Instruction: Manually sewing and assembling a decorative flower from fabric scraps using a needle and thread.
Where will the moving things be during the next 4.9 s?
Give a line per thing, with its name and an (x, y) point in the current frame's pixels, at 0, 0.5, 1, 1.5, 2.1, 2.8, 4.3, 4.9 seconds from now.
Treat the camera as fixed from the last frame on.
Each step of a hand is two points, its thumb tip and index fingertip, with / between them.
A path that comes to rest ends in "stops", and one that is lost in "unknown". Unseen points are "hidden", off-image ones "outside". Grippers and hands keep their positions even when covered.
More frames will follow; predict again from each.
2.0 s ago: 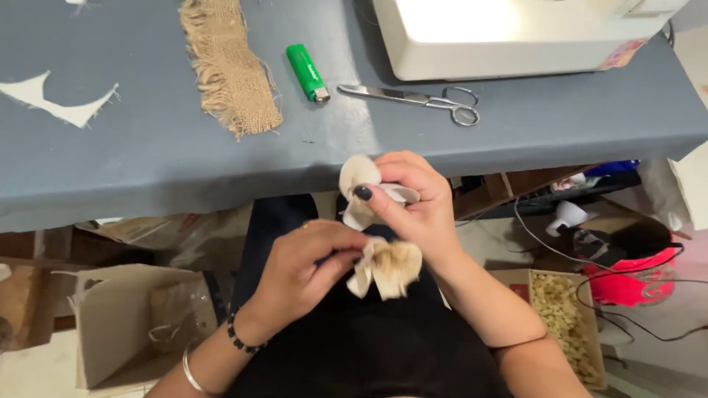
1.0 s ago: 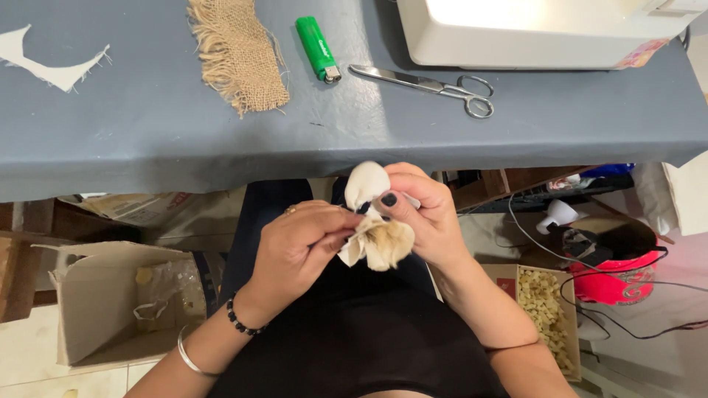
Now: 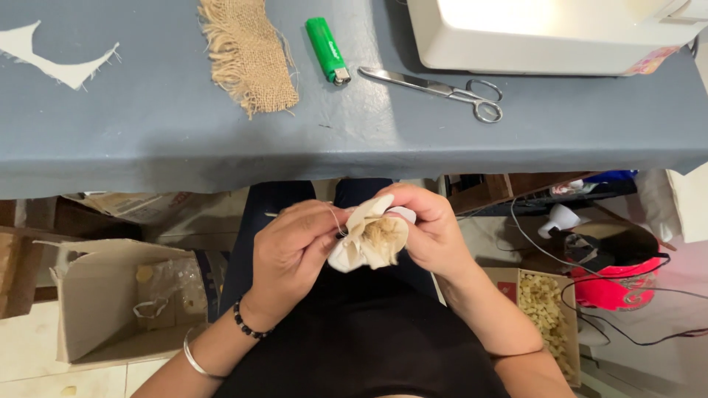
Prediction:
cream fabric flower on a stick: (373, 239) (370, 204) (376, 198) (371, 198) (356, 203) (373, 222) (381, 223) (342, 199)
white fabric petal piece: (378, 206) (358, 257) (359, 248) (356, 247) (372, 237) (385, 256) (376, 245) (358, 237)
thin white thread: (335, 220) hidden hidden hidden hidden (330, 216) (336, 215) (323, 205)
left hand: (341, 232)/(350, 216) (342, 226)/(338, 210) (343, 224)/(340, 206) (342, 221)/(339, 198) (339, 216)/(334, 204) (345, 224)/(348, 218) (351, 230)/(352, 205) (337, 215)/(327, 190)
right hand: (388, 218)/(375, 213) (372, 234)/(371, 209) (364, 225)/(373, 199) (364, 225)/(369, 206) (378, 196)/(376, 189) (401, 192)/(372, 198) (461, 185)/(360, 202) (371, 230)/(370, 162)

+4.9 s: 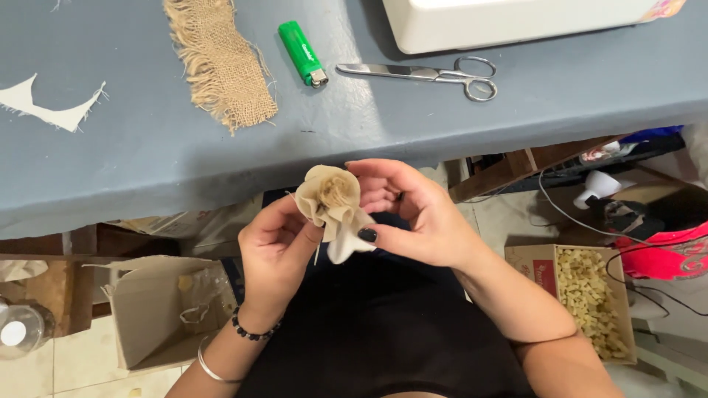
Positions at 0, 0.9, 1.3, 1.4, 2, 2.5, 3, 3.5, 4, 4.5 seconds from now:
cream fabric flower on a stick: (330, 201) (333, 183) (334, 185) (333, 187) (350, 208) (362, 220) (359, 216) (354, 209) (358, 205) (356, 214)
white fabric petal piece: (350, 238) (367, 217) (361, 220) (361, 221) (377, 223) (393, 230) (379, 244) (363, 239) (363, 227) (358, 246)
thin white thread: (312, 210) (295, 199) (292, 202) (290, 202) (301, 211) (315, 217) (313, 217) (310, 215) (311, 215) (314, 210)
left hand: (327, 218)/(315, 194) (326, 209)/(310, 189) (327, 211)/(309, 194) (327, 212)/(307, 196) (334, 220)/(318, 206) (340, 227)/(331, 213) (339, 225)/(331, 215) (339, 225)/(327, 215) (338, 226)/(329, 214) (334, 227)/(319, 198)
right hand: (360, 230)/(353, 161) (361, 200)/(361, 181) (364, 195)/(361, 170) (362, 194)/(361, 168) (364, 188)/(360, 167) (367, 183)/(358, 173) (402, 173)/(358, 166) (359, 241)/(368, 152) (352, 228)/(377, 152) (356, 231)/(367, 161)

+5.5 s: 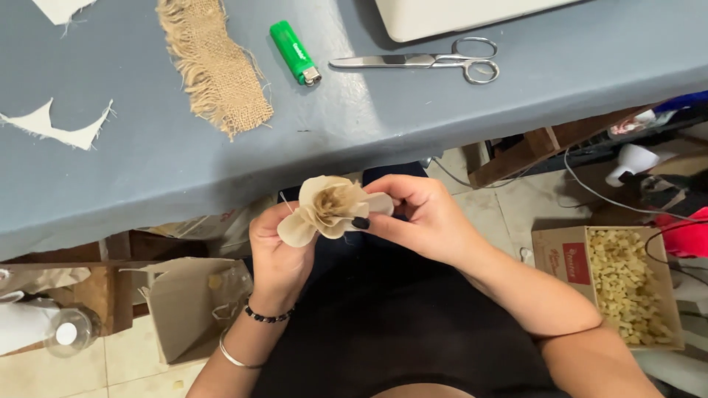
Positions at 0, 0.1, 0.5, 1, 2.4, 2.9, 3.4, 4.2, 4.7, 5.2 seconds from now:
cream fabric flower on a stick: (330, 207) (329, 206) (335, 203) (333, 201) (339, 216) (340, 222) (345, 207) (338, 173) (337, 175) (323, 164)
left hand: (319, 220)/(313, 208) (314, 218)/(308, 206) (319, 213)/(311, 204) (319, 212)/(308, 206) (321, 229)/(315, 219) (322, 236)/(303, 208) (331, 228)/(319, 191) (331, 203)/(327, 178) (328, 208)/(325, 183) (321, 201)/(311, 182)
right hand: (365, 222)/(357, 202) (361, 217)/(358, 205) (348, 221)/(349, 203) (342, 231)/(334, 202) (332, 233)/(328, 191) (328, 247)/(323, 201) (341, 235)/(337, 195) (351, 200)/(346, 149) (347, 206)/(359, 137) (346, 195)/(361, 176)

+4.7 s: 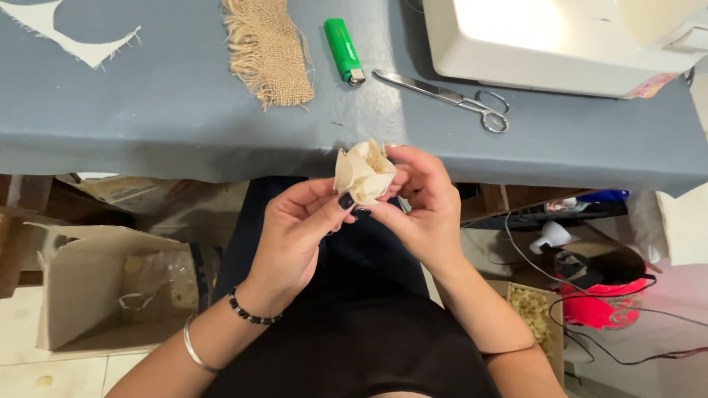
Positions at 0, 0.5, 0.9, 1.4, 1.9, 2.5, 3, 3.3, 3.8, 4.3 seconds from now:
cream fabric flower on a stick: (364, 172) (356, 158) (355, 159) (352, 155) (346, 154) (347, 157) (334, 148) (320, 140) (328, 142) (359, 167)
thin white thread: hidden hidden hidden hidden hidden hidden (337, 232) (359, 188) (371, 191) (372, 213)
left hand: (349, 201)/(347, 177) (349, 191)/(341, 171) (347, 189)/(340, 171) (341, 188)/(336, 172) (337, 184)/(334, 170) (337, 189)/(332, 173) (325, 176)/(323, 163) (313, 170)/(313, 162) (320, 172)/(315, 160) (331, 192)/(328, 171)
right hand: (363, 204)/(396, 143) (366, 194)/(385, 180) (361, 196)/(372, 189) (354, 199)/(365, 188) (350, 200)/(355, 190) (361, 191)/(362, 184) (340, 211)/(336, 198) (381, 197)/(375, 192) (414, 196)/(409, 194) (389, 213)/(400, 212)

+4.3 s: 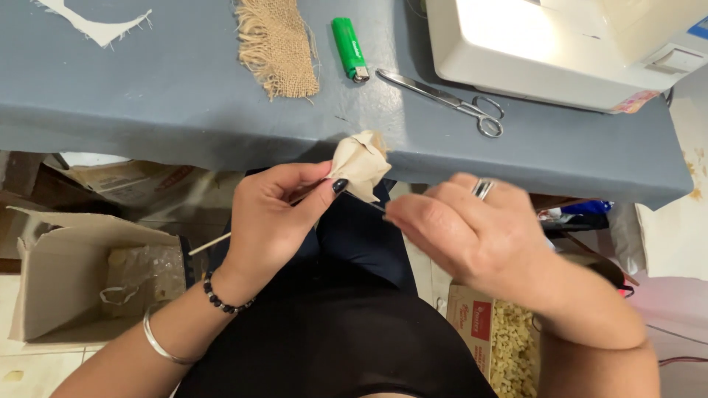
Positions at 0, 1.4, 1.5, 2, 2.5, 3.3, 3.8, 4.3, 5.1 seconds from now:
cream fabric flower on a stick: (361, 165) (391, 206) (384, 188) (374, 166) (379, 208) (346, 159) (349, 193) (355, 224) (359, 196)
thin white thread: (374, 206) hidden hidden (363, 216) hidden hidden hidden hidden hidden
left hand: (333, 187)/(330, 167) (347, 215)/(354, 200) (348, 201)/(344, 189) (339, 186)/(337, 177) (349, 202)/(357, 201) (323, 188)/(322, 149) (327, 206)/(320, 181) (340, 226)/(336, 199) (337, 215)/(335, 192)
right hand: (390, 207)/(401, 205) (386, 219)/(402, 221) (381, 217)/(381, 218) (386, 249)/(380, 251) (382, 166)/(386, 170) (380, 196)/(375, 194) (403, 202)/(396, 205) (409, 214)/(399, 211) (382, 210)/(389, 198)

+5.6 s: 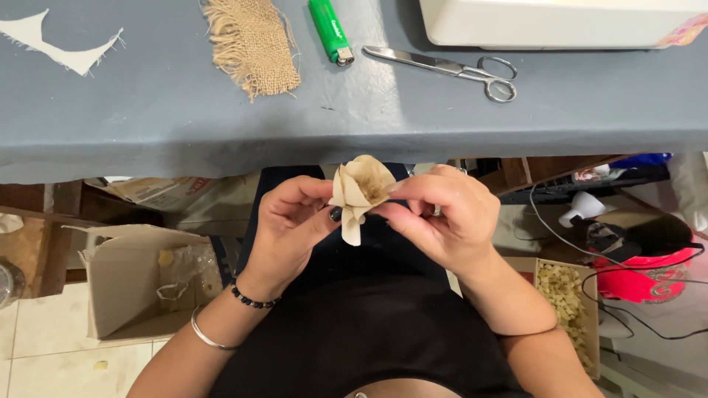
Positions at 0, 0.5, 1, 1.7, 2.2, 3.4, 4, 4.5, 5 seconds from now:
cream fabric flower on a stick: (362, 190) (351, 169) (349, 136) (363, 148) (360, 151) (360, 151) (360, 153) (364, 159) (360, 153)
left hand: (341, 213)/(337, 188) (332, 194)/(332, 180) (340, 172)/(333, 158) (348, 183)/(339, 174) (355, 193)/(349, 168) (352, 186)/(352, 167) stops
right hand: (380, 201)/(390, 189) (384, 191)/(390, 186) (360, 177)/(368, 172) (382, 170)/(384, 168) (379, 179)/(381, 172) (381, 180)/(383, 175) (372, 193)/(383, 176) (377, 197)/(384, 191) (370, 187)/(374, 178)

